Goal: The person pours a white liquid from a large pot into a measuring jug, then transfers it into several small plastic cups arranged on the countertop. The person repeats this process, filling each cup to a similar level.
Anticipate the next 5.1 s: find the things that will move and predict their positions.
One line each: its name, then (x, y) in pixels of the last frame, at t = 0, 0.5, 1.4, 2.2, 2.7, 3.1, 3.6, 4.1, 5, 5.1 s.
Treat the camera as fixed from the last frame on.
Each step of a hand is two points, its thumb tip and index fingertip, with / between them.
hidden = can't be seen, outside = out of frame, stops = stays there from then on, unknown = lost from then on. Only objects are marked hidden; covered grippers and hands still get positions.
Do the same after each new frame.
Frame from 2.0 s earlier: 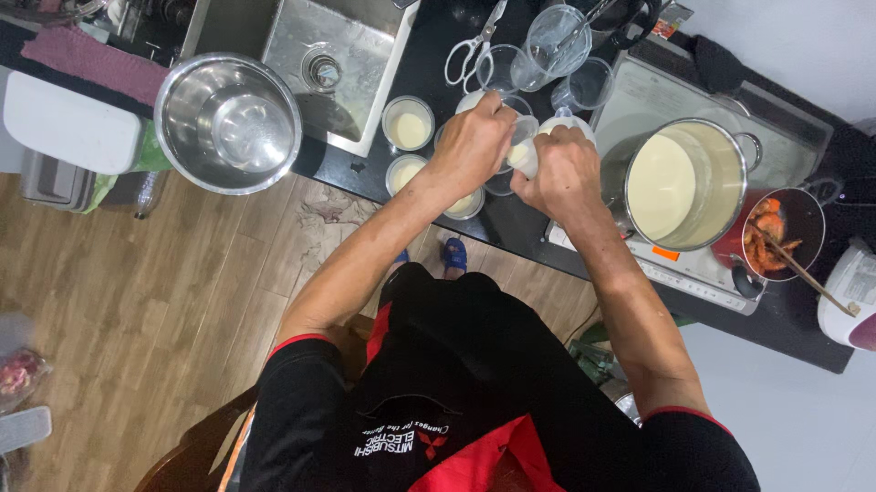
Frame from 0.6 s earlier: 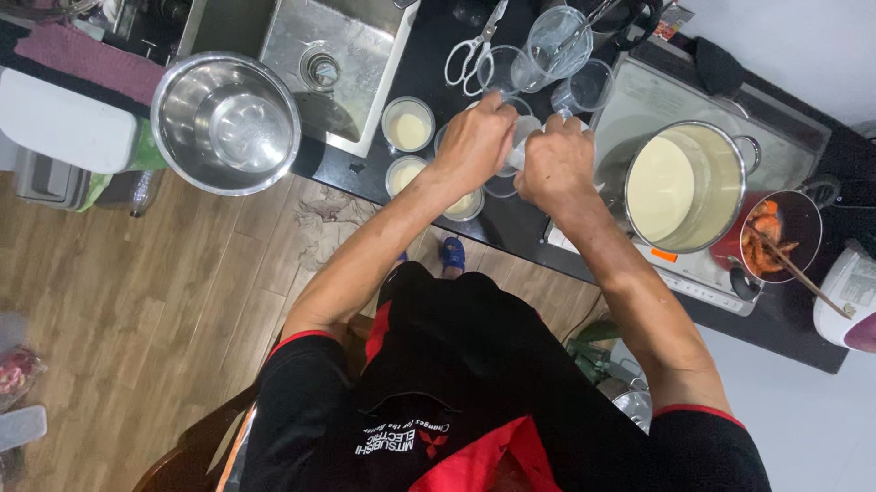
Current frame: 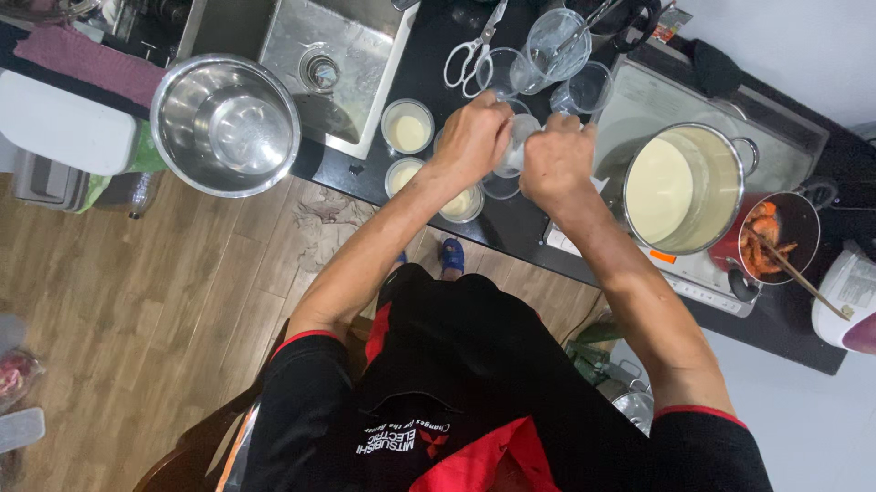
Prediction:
clear plastic measuring cylinder: (519, 154) (549, 140) (597, 176) (548, 179) (504, 149) (505, 148) (505, 149) (507, 142) (509, 149) (510, 149)
plastic measuring jug: (569, 133) (569, 133) (569, 133) (569, 133) (569, 133) (574, 150) (598, 151) (640, 160) (605, 171) (604, 171)
small clear plastic cup: (493, 120) (493, 99) (427, 73) (432, 78) stops
left hand: (508, 124)/(506, 124) (474, 69)/(473, 69) (403, 59)/(399, 63) (514, 211)/(530, 154) (512, 170)/(501, 137) (509, 166)/(503, 128) (503, 166)/(505, 129) (501, 155)/(506, 124) (498, 163)/(510, 130) (498, 165)/(510, 132)
right hand: (533, 172)/(541, 148) (533, 145)/(549, 121) (586, 183)/(616, 154) (537, 188)/(564, 158) (572, 189)/(580, 191) (556, 183)/(545, 193) (582, 184)/(571, 192) (638, 173)/(637, 192) (615, 169)/(621, 178) (613, 168)/(622, 178)

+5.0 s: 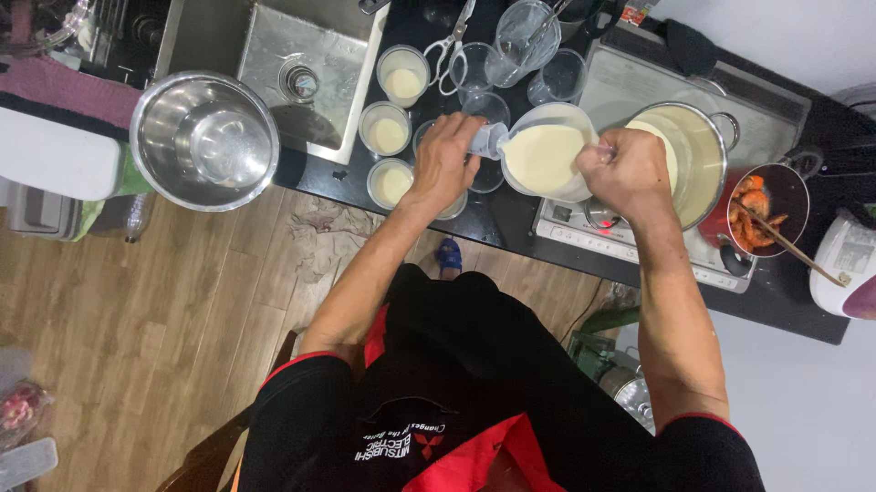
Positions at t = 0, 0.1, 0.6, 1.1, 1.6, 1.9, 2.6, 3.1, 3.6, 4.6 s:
left hand: (474, 155)/(482, 121) (474, 157)/(483, 124) (476, 157)/(482, 124) (476, 156)/(484, 124) (476, 158)/(484, 124) (478, 160)/(484, 124) (483, 161)/(485, 126) (488, 158)/(485, 127) stops

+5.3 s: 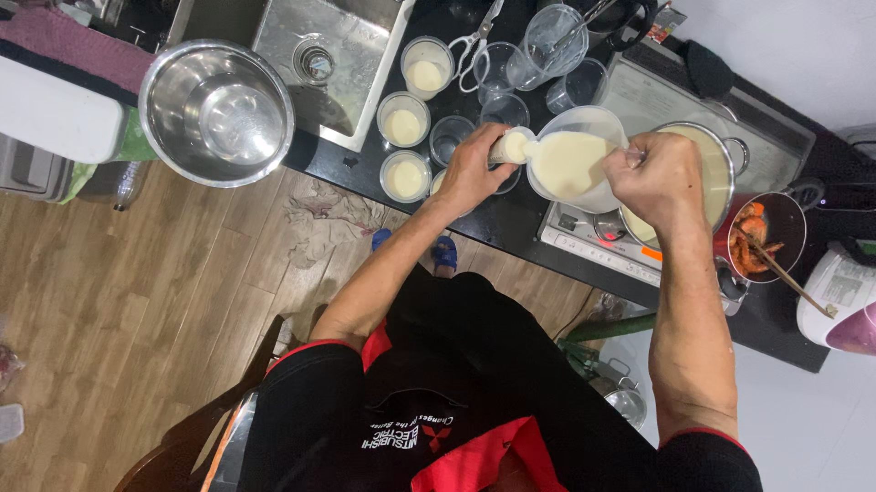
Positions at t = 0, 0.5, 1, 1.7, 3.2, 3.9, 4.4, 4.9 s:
clear plastic measuring cylinder: (509, 146) (512, 148) (509, 141) (503, 146) (529, 151) (543, 159) (541, 154) (532, 162)
plastic measuring jug: (579, 157) (581, 159) (597, 155) (557, 153) (571, 139) stops
small clear plastic cup: (452, 139) (452, 139) (452, 139) (452, 139) (452, 139) (455, 142) (475, 126) (503, 118)
left hand: (516, 163)/(511, 131) (518, 165)/(514, 132) (517, 158)/(511, 125) (513, 161)/(504, 126) (477, 145)/(469, 104) (436, 125)/(440, 120) (457, 112)/(462, 103) (502, 120)/(509, 109)
right hand: (619, 156)/(628, 165) (624, 160)/(632, 172) (626, 178)/(618, 197) (563, 179)/(551, 187) (520, 158)/(537, 139) (533, 166)/(552, 146) (531, 164)/(550, 141) (519, 170)/(535, 149)

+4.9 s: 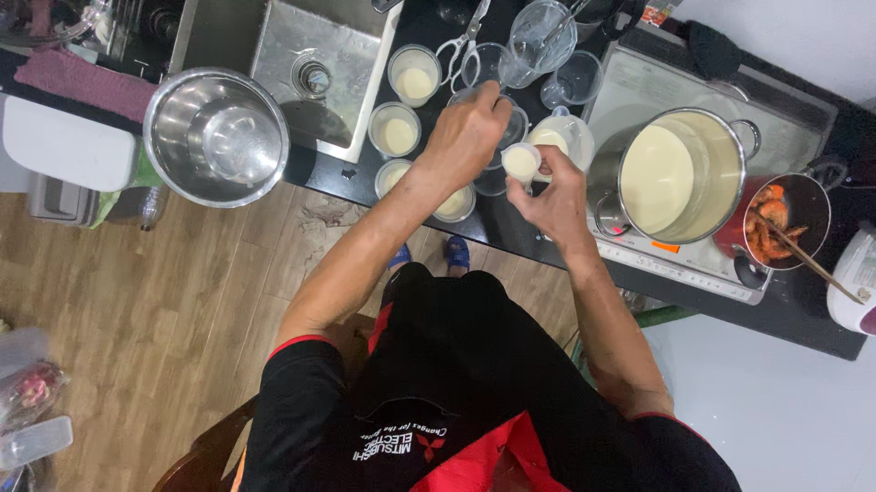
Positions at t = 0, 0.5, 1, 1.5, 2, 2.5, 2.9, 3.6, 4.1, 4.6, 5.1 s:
clear plastic measuring cylinder: (521, 165) (519, 168) (518, 168) (518, 169) (519, 168) (519, 167) (519, 166) (519, 165) (514, 161) (500, 152) (511, 140)
small clear plastic cup: (490, 123) (478, 116) (479, 116) (479, 117) (479, 119) (478, 119) (478, 121) (480, 124) (485, 130) (485, 138) (471, 130)
left hand: (489, 125)/(495, 114) (497, 132)/(501, 120) (496, 133)/(500, 124) (498, 133)/(502, 127) (501, 134)/(501, 130) (500, 137)/(500, 133) (500, 140)/(499, 133) (501, 137)/(499, 132) (496, 132)/(494, 128) (480, 118)/(477, 116) (457, 107)/(456, 105)
right hand: (509, 175)/(524, 152) (508, 178)/(526, 156) (508, 181)/(528, 164) (508, 181)/(528, 163) (510, 179)/(526, 159) (510, 179)/(528, 159) (513, 178)/(530, 162) (514, 179)/(530, 159) (513, 183)/(530, 154) (521, 168)/(524, 149) (503, 161)/(515, 132)

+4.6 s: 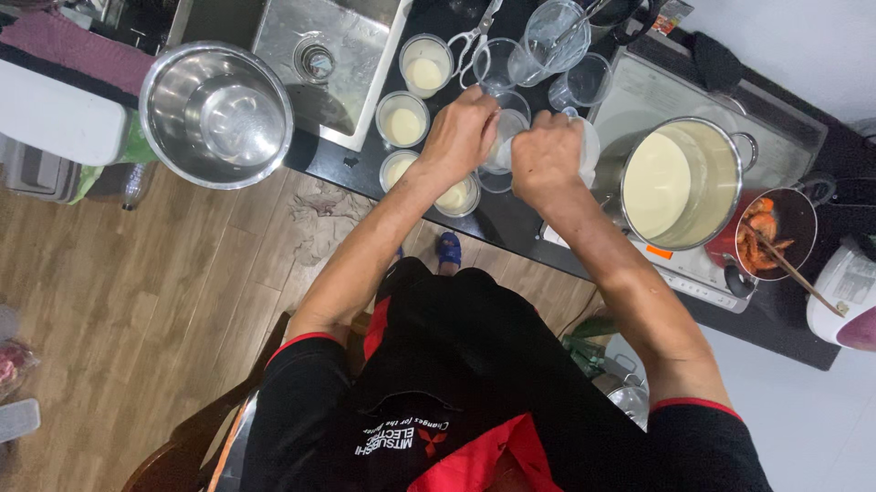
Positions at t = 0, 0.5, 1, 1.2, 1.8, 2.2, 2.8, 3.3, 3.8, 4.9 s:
clear plastic measuring cylinder: (509, 153) (522, 141) (559, 137) (564, 139) (554, 165) (547, 168) (543, 166) (506, 154) (505, 144) (503, 134)
plastic measuring jug: (578, 144) (578, 144) (578, 144) (578, 144) (578, 144) (578, 144) (578, 144) (578, 144) (567, 152) (606, 155)
small clear plastic cup: (498, 138) (485, 129) (475, 120) (466, 118) (459, 138) (459, 136) (452, 129) stops
left hand: (494, 117)/(491, 115) (471, 105)/(470, 103) (455, 94)/(452, 90) (445, 95)/(444, 93) (443, 119)/(448, 114) (443, 115)/(447, 113) (494, 172)/(492, 124) (517, 173)/(507, 141) (514, 164)/(504, 116) (498, 148)/(499, 118)
right hand: (530, 169)/(533, 151) (514, 161)/(527, 133) (543, 146)/(556, 118) (547, 151)/(562, 122) (542, 176)/(555, 144) (535, 182)/(549, 148) (529, 180)/(548, 149) (572, 195)/(602, 186) (556, 184)/(546, 190) (622, 165)/(624, 182)

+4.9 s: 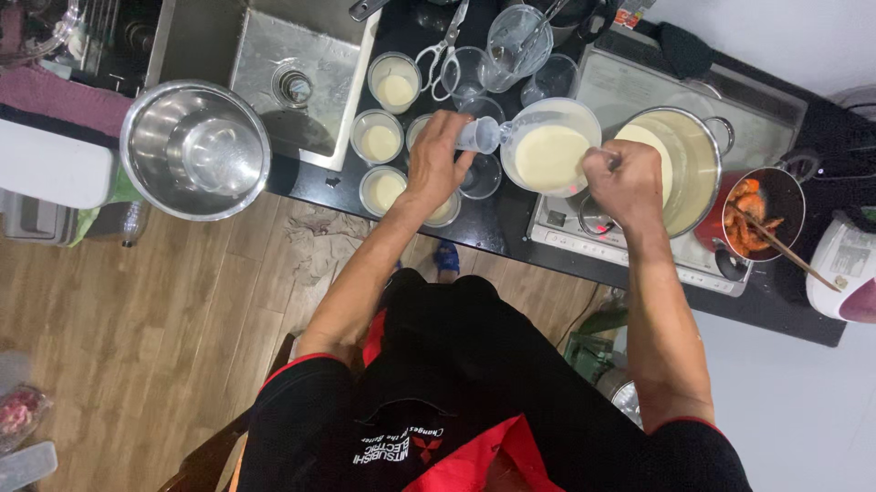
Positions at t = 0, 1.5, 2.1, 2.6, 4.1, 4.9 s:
plastic measuring jug: (552, 146) (533, 147) (531, 145) (532, 145) (525, 143) (521, 141)
right hand: (594, 155)/(598, 172) (570, 139)/(582, 155) (568, 135)/(581, 149) (567, 134)/(582, 147) (568, 128)/(583, 139) (570, 127)/(584, 140)

